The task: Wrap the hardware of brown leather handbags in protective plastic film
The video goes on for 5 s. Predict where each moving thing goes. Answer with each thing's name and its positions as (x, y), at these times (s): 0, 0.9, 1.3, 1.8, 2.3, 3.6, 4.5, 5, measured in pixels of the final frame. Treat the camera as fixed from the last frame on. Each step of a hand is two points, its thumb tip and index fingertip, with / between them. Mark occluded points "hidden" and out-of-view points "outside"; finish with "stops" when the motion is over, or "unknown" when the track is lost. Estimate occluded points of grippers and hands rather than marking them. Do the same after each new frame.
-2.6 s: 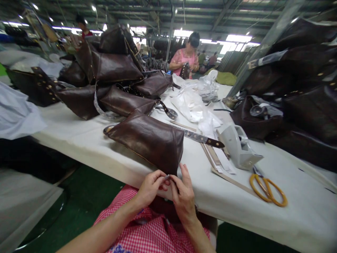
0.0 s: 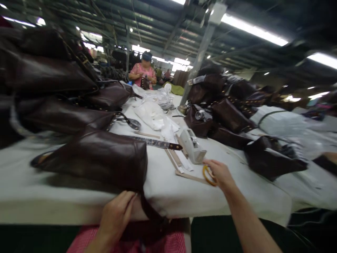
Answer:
brown leather handbag with studded strap: (100, 160) (104, 162) (105, 161) (104, 161) (105, 160) (105, 161) (113, 156) (142, 145)
small piece of clear plastic film: hidden (134, 197) (134, 196) (135, 199) (136, 198) (133, 200) (142, 189) hidden
left hand: (132, 198)/(136, 199) (130, 203)/(132, 192) (129, 200)/(134, 202) (134, 200)/(133, 202) (134, 198)/(134, 201) (132, 202)/(129, 200) (83, 163)/(99, 153) (122, 134)/(127, 125)

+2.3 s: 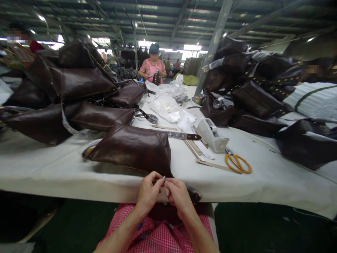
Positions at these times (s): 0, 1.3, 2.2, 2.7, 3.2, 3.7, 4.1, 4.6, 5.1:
brown leather handbag with studded strap: (134, 149) (134, 150) (141, 145) (164, 135) (164, 136) (162, 126) (147, 123) (140, 126) (151, 136)
small piece of clear plastic film: (164, 180) (161, 181) (168, 173) hidden hidden hidden hidden hidden hidden
left hand: (162, 179)/(163, 182) (161, 183)/(158, 181) (118, 151)/(129, 143) (146, 126)/(149, 118) (119, 127)/(118, 128) (122, 87)/(122, 91) (124, 80)/(124, 87) unknown
right hand: (165, 180)/(163, 186) (165, 180)/(164, 186) (196, 169)/(191, 171) (205, 115)/(202, 112) (199, 122)/(193, 117) (153, 106)/(154, 85) (128, 83)/(126, 90) (115, 100)/(115, 104) (149, 50)/(140, 48)

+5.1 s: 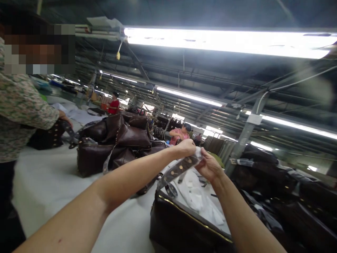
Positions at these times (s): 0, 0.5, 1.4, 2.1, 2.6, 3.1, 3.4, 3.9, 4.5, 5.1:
brown leather handbag with studded strap: (184, 228) (184, 224) (181, 209) (177, 211) (188, 208) (186, 213) (186, 212) (188, 215) stops
right hand: (201, 149)/(196, 146) (210, 148)/(203, 142) (173, 161)/(172, 165) (177, 168)/(177, 168) (193, 174)/(191, 173) unknown

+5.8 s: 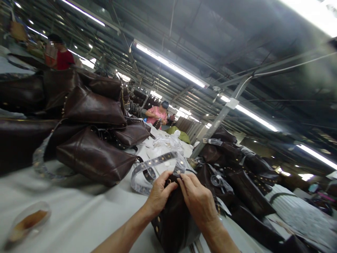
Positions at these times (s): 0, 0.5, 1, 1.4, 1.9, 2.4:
brown leather handbag with studded strap: (175, 221) (175, 221) (178, 215) (177, 217) stops
right hand: (181, 181)/(177, 179) (183, 176)/(180, 182) (185, 161)/(176, 167) (179, 172)/(172, 172) (187, 183)/(185, 180) (187, 181)/(181, 185)

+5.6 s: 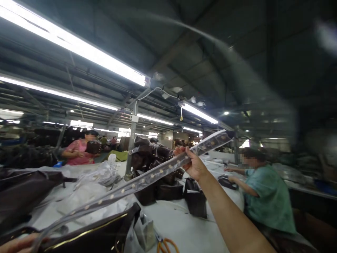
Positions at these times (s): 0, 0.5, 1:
brown leather handbag with studded strap: (97, 235) outside outside
right hand: (185, 147)/(184, 148) (208, 169)/(201, 170) outside

